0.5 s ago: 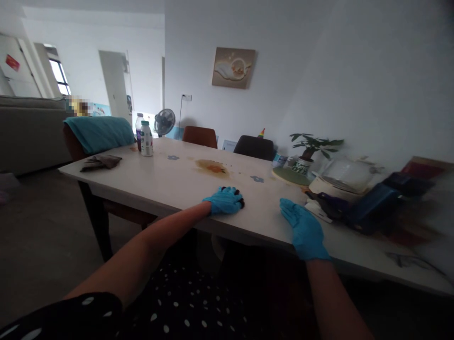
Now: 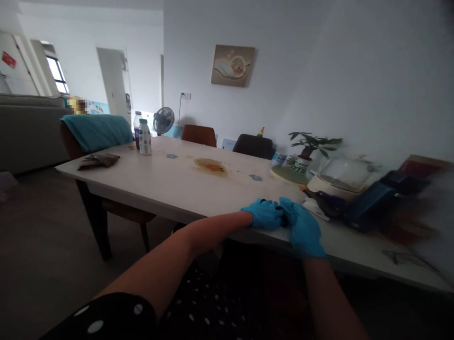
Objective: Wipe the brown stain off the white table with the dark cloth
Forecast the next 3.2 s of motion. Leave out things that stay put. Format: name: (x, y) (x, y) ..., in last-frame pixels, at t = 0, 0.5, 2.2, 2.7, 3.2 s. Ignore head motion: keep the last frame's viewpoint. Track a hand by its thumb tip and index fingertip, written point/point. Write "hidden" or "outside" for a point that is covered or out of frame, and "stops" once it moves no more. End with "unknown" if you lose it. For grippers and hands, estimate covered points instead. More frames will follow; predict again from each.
small dark cloth: (280, 214) (227, 187) (247, 193) (242, 177) (249, 173)
left hand: (283, 220)/(283, 218) (228, 189)/(228, 187) (160, 156)/(166, 155) (166, 162)/(165, 164) (165, 165)/(164, 166)
right hand: (284, 207)/(278, 203) (283, 209)/(279, 203) (244, 199)/(244, 191) (240, 181)/(239, 177) (246, 174)/(247, 172)

